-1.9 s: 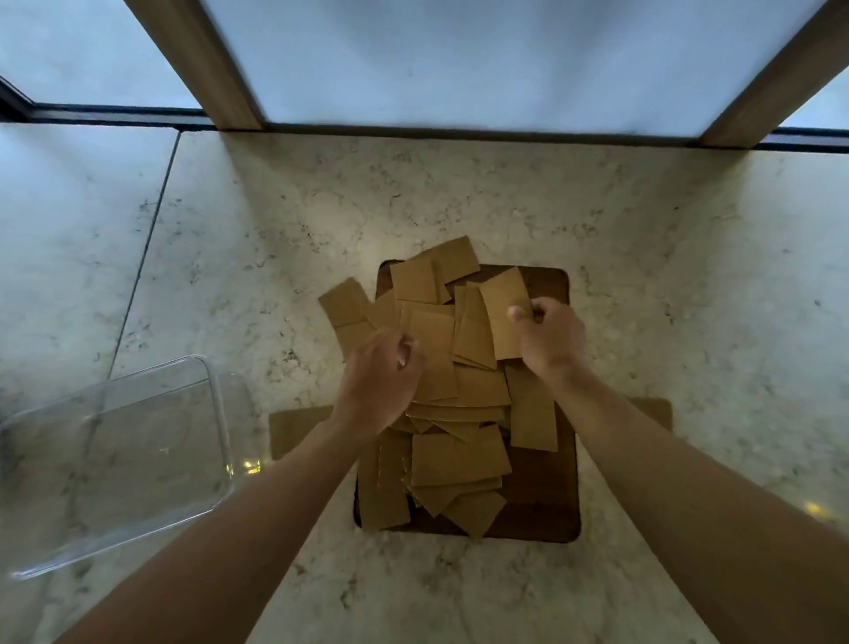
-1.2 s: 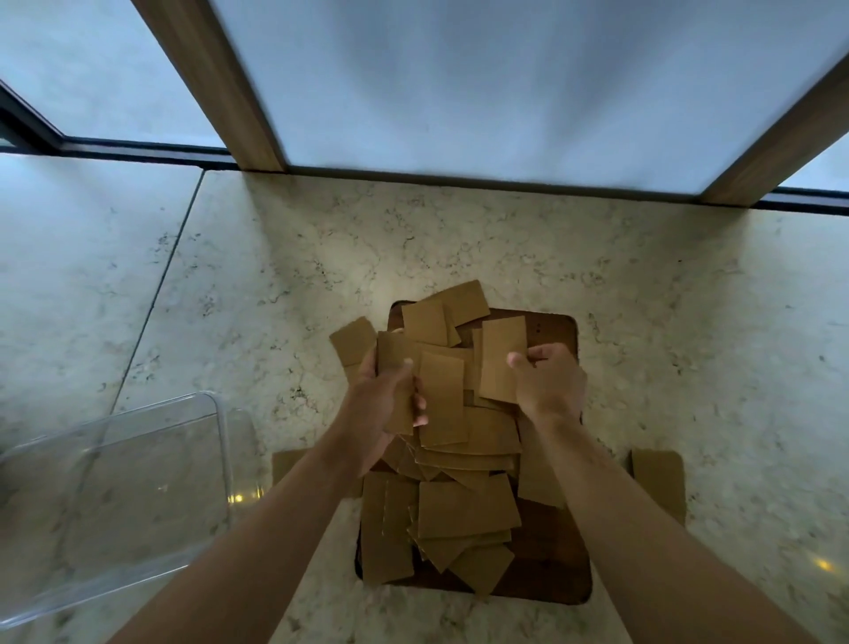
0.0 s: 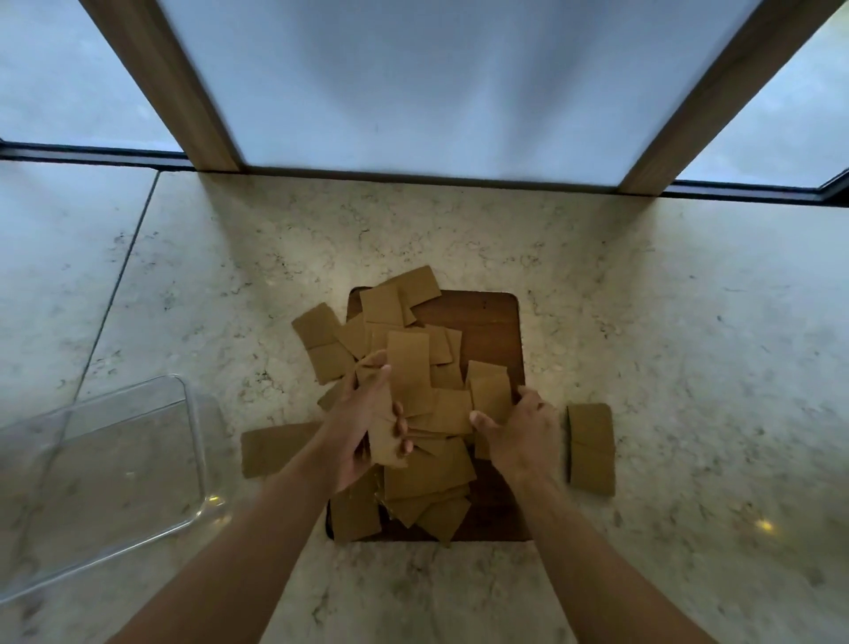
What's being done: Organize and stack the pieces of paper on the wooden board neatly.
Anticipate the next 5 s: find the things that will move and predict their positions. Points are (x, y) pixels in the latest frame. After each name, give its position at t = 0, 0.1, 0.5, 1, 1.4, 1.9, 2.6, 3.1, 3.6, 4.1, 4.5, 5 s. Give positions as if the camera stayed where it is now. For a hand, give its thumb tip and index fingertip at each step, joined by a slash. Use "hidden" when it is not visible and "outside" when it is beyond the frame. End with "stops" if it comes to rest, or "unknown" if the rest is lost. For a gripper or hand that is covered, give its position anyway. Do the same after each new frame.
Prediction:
stack of brown paper sleeves: (383, 418) (386, 428) (417, 440) (370, 445) (374, 477) (317, 540) (348, 598) (311, 551) (354, 560) (341, 605) (330, 549) (339, 541)
brown paper sleeve: hidden hidden hidden hidden hidden hidden hidden hidden hidden (453, 512) (446, 508) (399, 516)
left hand: (392, 372)/(389, 357) (401, 376)/(401, 375) (424, 413)/(420, 409) (381, 394)/(386, 392) (396, 416)/(395, 417) (317, 490)/(321, 473) (373, 602)/(382, 569) (323, 500)/(333, 487) (365, 471)/(390, 494) (369, 543)/(391, 559) (344, 501)/(356, 474) (358, 499)/(359, 473)
right hand: (471, 410)/(522, 394) (486, 408)/(515, 405) (470, 404)/(449, 417) (468, 380)/(517, 373) (493, 401)/(488, 398) (437, 474)/(481, 466) (371, 543)/(380, 515) (442, 485)/(499, 482) (419, 542)/(414, 518) (330, 566)/(357, 487) (459, 513)/(492, 454) (413, 495)/(393, 511)

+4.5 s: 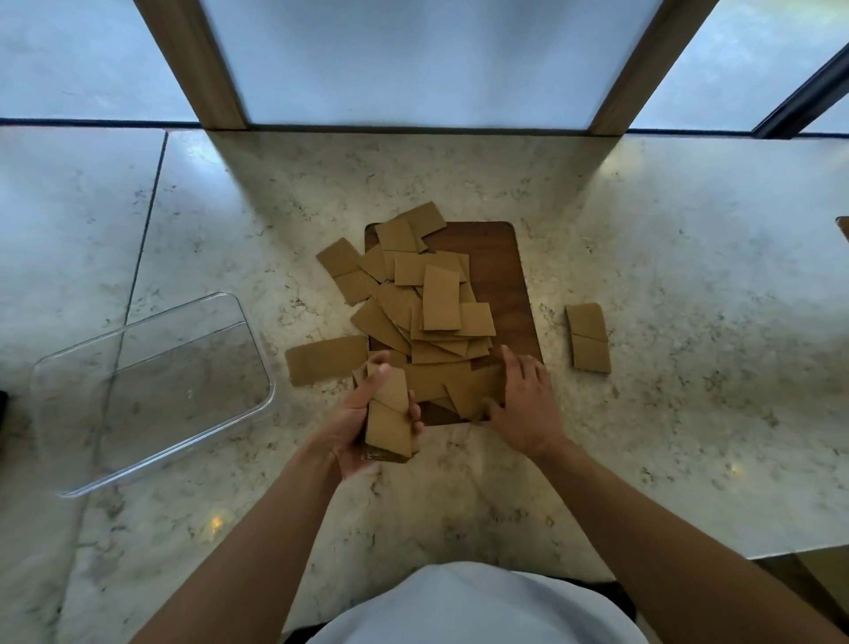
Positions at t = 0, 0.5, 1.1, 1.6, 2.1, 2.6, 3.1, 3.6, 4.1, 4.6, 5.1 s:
stack of brown paper sleeves: (387, 416) (391, 415) (338, 429) (351, 428) (341, 422) (352, 418) (343, 399) (364, 394) (377, 371) (379, 391) (385, 382)
brown paper sleeve: (475, 390) (444, 380) hidden hidden hidden hidden hidden hidden hidden hidden hidden
brown paper sleeve: hidden hidden hidden (403, 388) (389, 390) (392, 395) (375, 390) hidden hidden hidden hidden
left hand: (398, 371)/(400, 360) (407, 371)/(399, 366) (347, 383)/(344, 381) (365, 390)/(356, 384) (338, 370)/(349, 381) (375, 402)/(354, 371) (358, 371)/(331, 357) (363, 347)/(359, 352) (375, 320)/(371, 337) (391, 377)/(389, 366) (402, 344)/(388, 334)
right hand: (484, 399)/(506, 349) (450, 371)/(433, 391) (419, 417)/(408, 375) (419, 361)/(419, 386) (401, 390)/(392, 386) (398, 390)/(392, 359) (401, 385)/(406, 417) (417, 305)/(463, 293) (444, 351)/(439, 328) (426, 339)/(408, 339) (464, 328)/(458, 334)

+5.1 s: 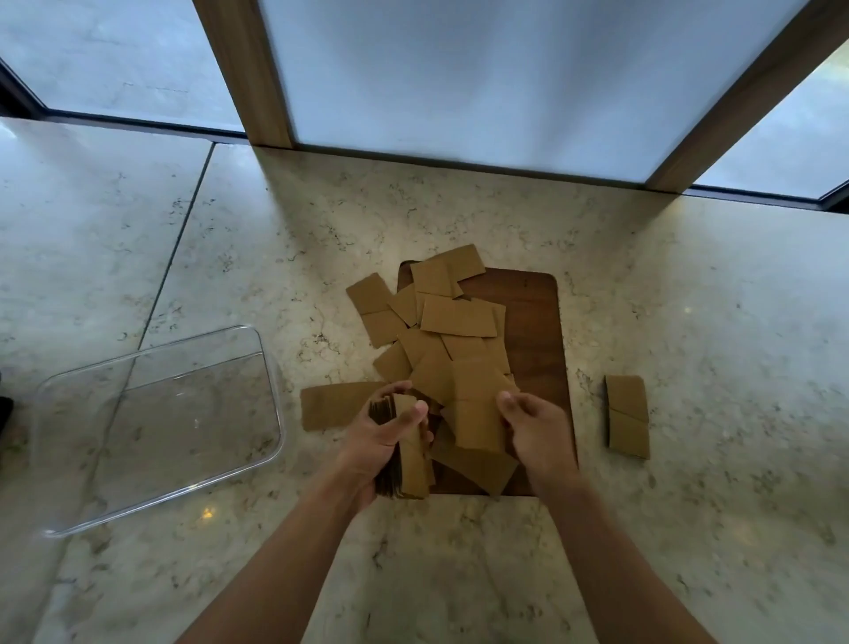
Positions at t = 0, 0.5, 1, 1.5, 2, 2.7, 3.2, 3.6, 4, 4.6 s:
stack of brown paper sleeves: (405, 446) (406, 461) (374, 453) (372, 452) (386, 448) (368, 438) (365, 408) (389, 363) (401, 370) (379, 375)
brown paper sleeve: hidden hidden hidden (438, 377) (437, 404) (392, 425) hidden hidden hidden hidden
left hand: (429, 410)/(413, 388) (402, 445)/(404, 407) (388, 416)/(381, 413) (386, 441)/(375, 395) (397, 406)/(389, 399) (376, 399)/(355, 377) (379, 383)/(362, 354) (393, 331)/(381, 319) (416, 342)/(397, 323) (403, 358)/(386, 321)
right hand: (496, 393)/(488, 398) (492, 397)/(511, 418) (510, 401)/(517, 398) (434, 389)/(454, 342) (440, 394)/(442, 379) (424, 414)/(433, 453) (450, 324)/(454, 290) (478, 289)/(474, 306) (464, 313)/(461, 302) (457, 319)/(443, 314)

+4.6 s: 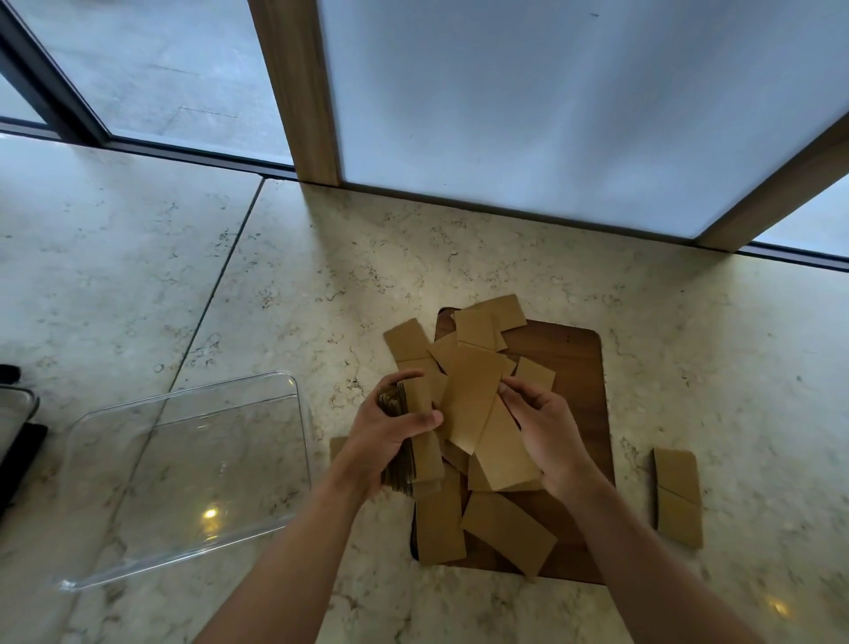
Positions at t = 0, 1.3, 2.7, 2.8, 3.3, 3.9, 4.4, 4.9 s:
stack of brown paper sleeves: (415, 436) (437, 477) (435, 489) (435, 490) (429, 498) (423, 598) (458, 482) (435, 469)
brown paper sleeve: hidden hidden (481, 473) (484, 473) (479, 469) (436, 570) hidden hidden
left hand: (443, 421)/(425, 376) (486, 465)/(458, 412) (429, 439)/(435, 416) (424, 434)/(434, 413) (422, 441)/(433, 414) (472, 515)/(500, 503) (448, 427)/(484, 430) (447, 437)/(429, 405)
right hand: (501, 382)/(489, 378) (470, 428)/(461, 428) (484, 461)/(470, 453) (488, 460)/(469, 455) (482, 474)/(484, 441) (438, 562)/(426, 491) (500, 466)/(481, 458) (495, 466)/(523, 448)

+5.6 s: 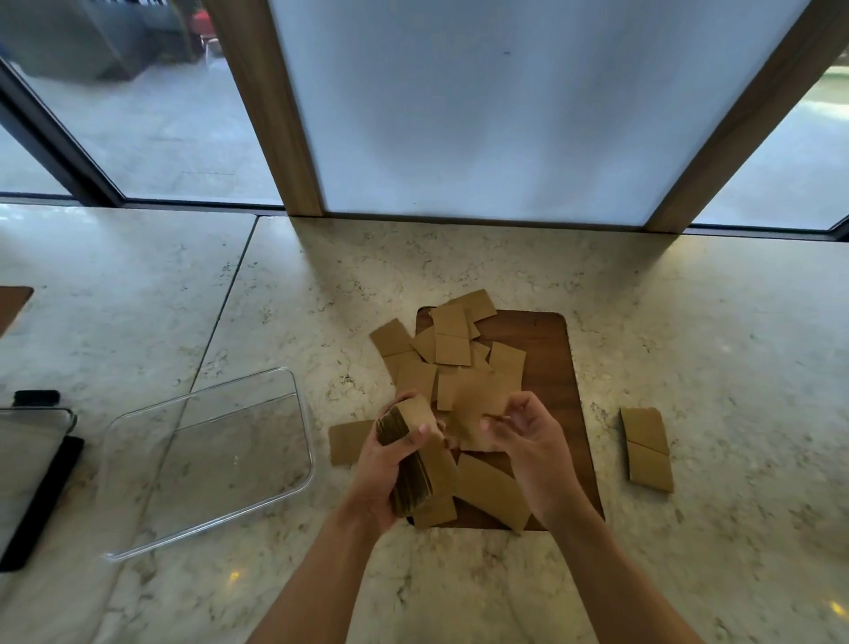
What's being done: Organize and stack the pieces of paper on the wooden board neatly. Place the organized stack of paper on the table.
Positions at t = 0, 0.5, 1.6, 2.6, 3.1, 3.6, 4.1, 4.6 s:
stack of brown paper sleeves: (418, 455) (423, 456) (523, 407) (511, 412) (667, 438) (685, 438) (673, 440) (662, 434)
brown paper sleeve: (482, 409) (470, 427) hidden hidden hidden hidden hidden hidden
left hand: (436, 428)/(422, 399) (442, 426)/(433, 392) (506, 388)/(497, 370) (491, 377)/(501, 376) (556, 387)/(576, 398) (628, 398)/(616, 401) (676, 398)/(623, 392) (671, 402)/(640, 396)
right hand: (480, 422)/(486, 409) (487, 427)/(470, 433) (528, 434)/(543, 386) (511, 437)/(509, 386) (675, 431)/(659, 430) (694, 431)/(684, 433) (676, 422)/(681, 431) (679, 415)/(672, 434)

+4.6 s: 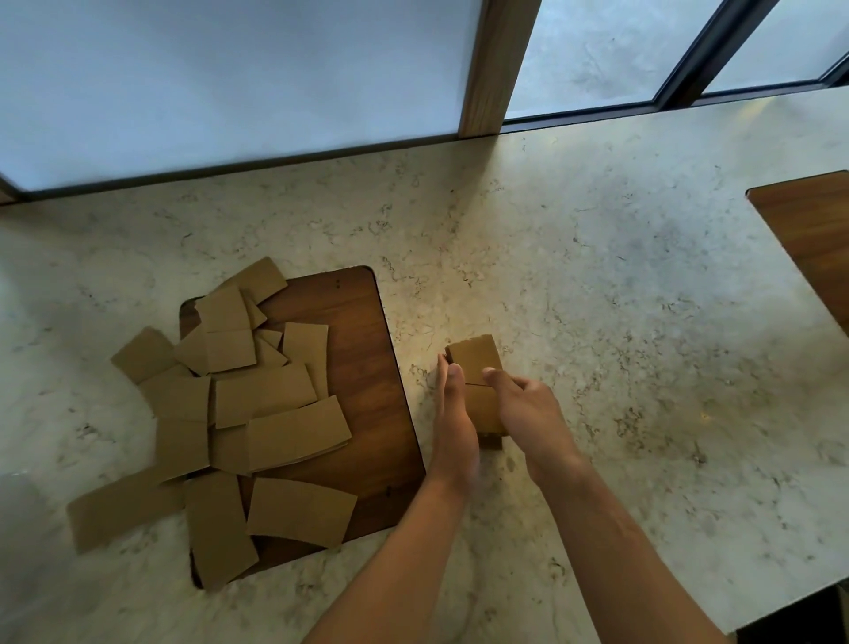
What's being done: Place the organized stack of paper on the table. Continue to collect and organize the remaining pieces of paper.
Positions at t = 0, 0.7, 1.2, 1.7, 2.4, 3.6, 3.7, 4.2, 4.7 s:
small bunch of brown paper sleeves: (219, 527) hidden hidden hidden (233, 521) (150, 552) (153, 542) (161, 543) (151, 528)
brown paper sleeve: (301, 511) (301, 511) (301, 511) (301, 511) (295, 502) (198, 561) (175, 592) (200, 541) (191, 533)
left hand: (462, 360)/(455, 347) (515, 269)/(501, 331) (525, 300)/(488, 350) (500, 294)/(476, 301) (193, 508)/(202, 504) (100, 545)/(151, 551) (122, 555)/(161, 552) (146, 577)/(163, 541) (166, 581)/(157, 553)
right hand: (485, 365)/(480, 390) (522, 437)/(485, 465) (519, 411)/(480, 444) (508, 439)/(468, 459) (289, 526)/(312, 468) (181, 543)/(174, 527) (162, 582)/(142, 552) (192, 533)/(189, 504) (192, 476)/(194, 470)

